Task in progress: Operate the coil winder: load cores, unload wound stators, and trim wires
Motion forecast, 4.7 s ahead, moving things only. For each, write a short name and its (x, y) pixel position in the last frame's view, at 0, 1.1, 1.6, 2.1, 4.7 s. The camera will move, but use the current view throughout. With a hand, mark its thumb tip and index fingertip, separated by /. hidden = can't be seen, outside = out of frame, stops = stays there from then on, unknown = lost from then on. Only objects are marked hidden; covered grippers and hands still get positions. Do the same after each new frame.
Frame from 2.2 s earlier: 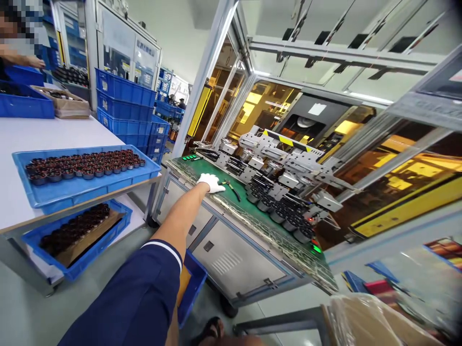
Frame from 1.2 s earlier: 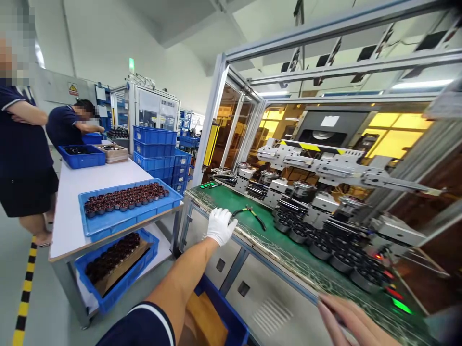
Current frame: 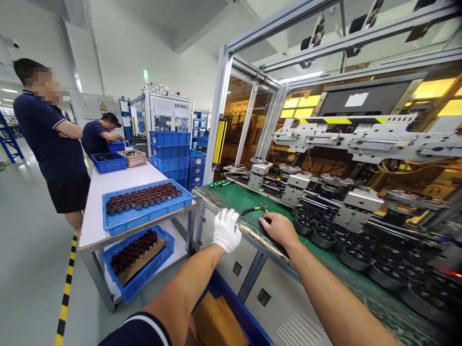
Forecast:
black and yellow wire cutters: (260, 209) (260, 209) (260, 209) (260, 209) (244, 199)
right hand: (261, 218)/(262, 220) (223, 258)/(226, 264) (231, 265)/(231, 261) (224, 279)/(228, 290) (237, 212)/(250, 207)

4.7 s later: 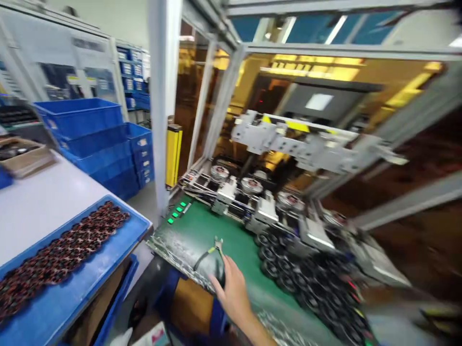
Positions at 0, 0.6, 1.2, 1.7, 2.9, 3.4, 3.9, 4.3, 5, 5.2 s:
black and yellow wire cutters: (216, 253) (236, 261) (264, 207) (244, 178) (280, 187) (291, 189) (294, 190) (348, 202) (355, 209) (367, 219)
right hand: (212, 276)/(223, 258) (238, 279)/(233, 256) (264, 218)/(250, 210) (238, 177)/(237, 179) (278, 194)/(273, 201) (283, 193)/(282, 197) (288, 201)/(283, 206) (343, 209)/(332, 215) (340, 211)/(337, 217) (360, 231)/(346, 234)

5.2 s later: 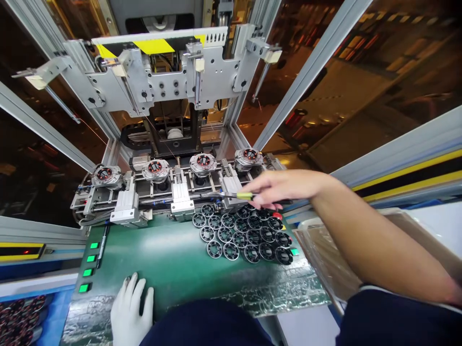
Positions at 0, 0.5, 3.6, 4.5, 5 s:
black and yellow wire cutters: (251, 197) (299, 173) (180, 272) stops
copper-wound stator: (105, 174) (105, 174) (119, 288) (134, 295) (136, 297)
copper-wound stator: (155, 168) (155, 168) (155, 168) (169, 174) (172, 169)
left hand: (147, 289)/(144, 279) (147, 286)/(143, 276) (124, 295)/(118, 294) (144, 302)/(123, 287) (144, 305)/(130, 290)
right hand: (253, 203)/(245, 203) (293, 172)/(289, 176) (168, 195)/(159, 179) (175, 179)/(168, 180) (178, 175)/(171, 179)

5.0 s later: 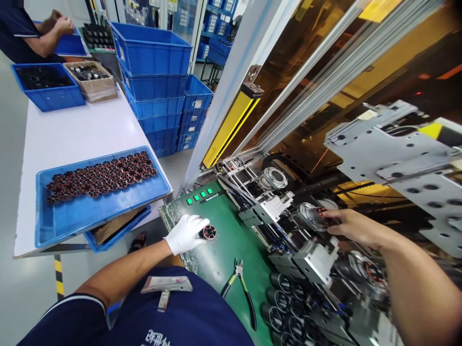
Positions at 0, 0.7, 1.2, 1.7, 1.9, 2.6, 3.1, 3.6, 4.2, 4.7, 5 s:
copper-wound stator: (209, 233) (208, 225) (223, 221) stops
copper-wound stator: (325, 216) (255, 236) (235, 230) stops
copper-wound stator: (370, 272) (370, 272) (370, 272) (370, 272) (398, 257) (389, 254) outside (301, 244) (209, 229) stops
copper-wound stator: outside outside outside outside outside outside outside (460, 326) outside (225, 244) (225, 244)
left hand: (212, 244)/(208, 224) (208, 236)/(208, 218) (237, 216)/(241, 189) (365, 265)/(379, 252) (368, 260)/(368, 251) (366, 264)/(358, 247) (447, 290)/(406, 259) unknown
right hand: (327, 227)/(313, 219) (259, 242)/(255, 244) (261, 268)/(270, 254) (275, 282)/(294, 273) (277, 285)/(297, 277) (294, 303)/(303, 298) (303, 307)/(310, 303) (432, 336)/(450, 329) (427, 326)/(424, 334) (245, 275)/(245, 261) (279, 322)/(286, 312)

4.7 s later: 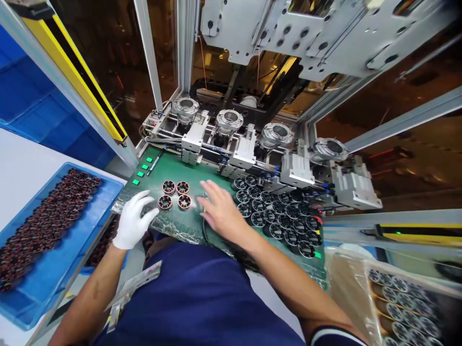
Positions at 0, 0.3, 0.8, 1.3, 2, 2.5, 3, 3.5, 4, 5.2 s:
black unwound stator core: (259, 212) (258, 212) (212, 213) (191, 96) (185, 100) (181, 104) (186, 96) stops
black unwound stator core: (271, 221) (271, 221) (271, 221) (271, 221) (271, 221) (271, 221) (271, 221) (254, 215) (240, 205) (230, 111)
left hand: (156, 208)/(154, 202) (161, 208)/(160, 199) (214, 230)/(210, 198) (150, 198)/(146, 189) (150, 197)/(149, 190) (150, 195)/(150, 189) (155, 190)/(153, 183) (157, 189)/(155, 181) (157, 191)/(155, 184) (156, 193)/(154, 187)
right hand: (205, 210)/(200, 201) (247, 219)/(247, 209) (216, 223)/(214, 222) (186, 108)/(187, 109) (183, 106)/(182, 106) (193, 113)/(180, 105) (268, 191)/(264, 178) (250, 220)/(251, 219) (251, 203)/(243, 211) (233, 114)/(228, 113)

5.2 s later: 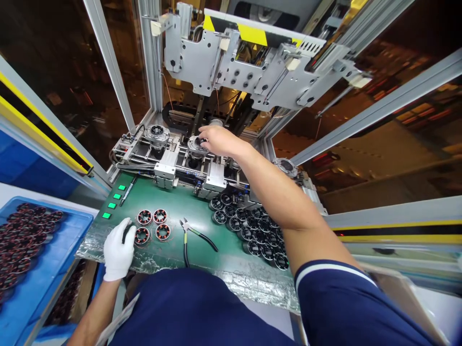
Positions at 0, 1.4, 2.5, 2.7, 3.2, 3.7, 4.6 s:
black unwound stator core: (219, 217) (219, 220) (251, 146) (251, 146) stops
right hand: (205, 144)/(200, 142) (215, 228)/(213, 229) (245, 149)/(246, 149) (248, 152)/(246, 148) (259, 155)/(246, 146) (261, 175)/(256, 156) (318, 199)/(313, 196)

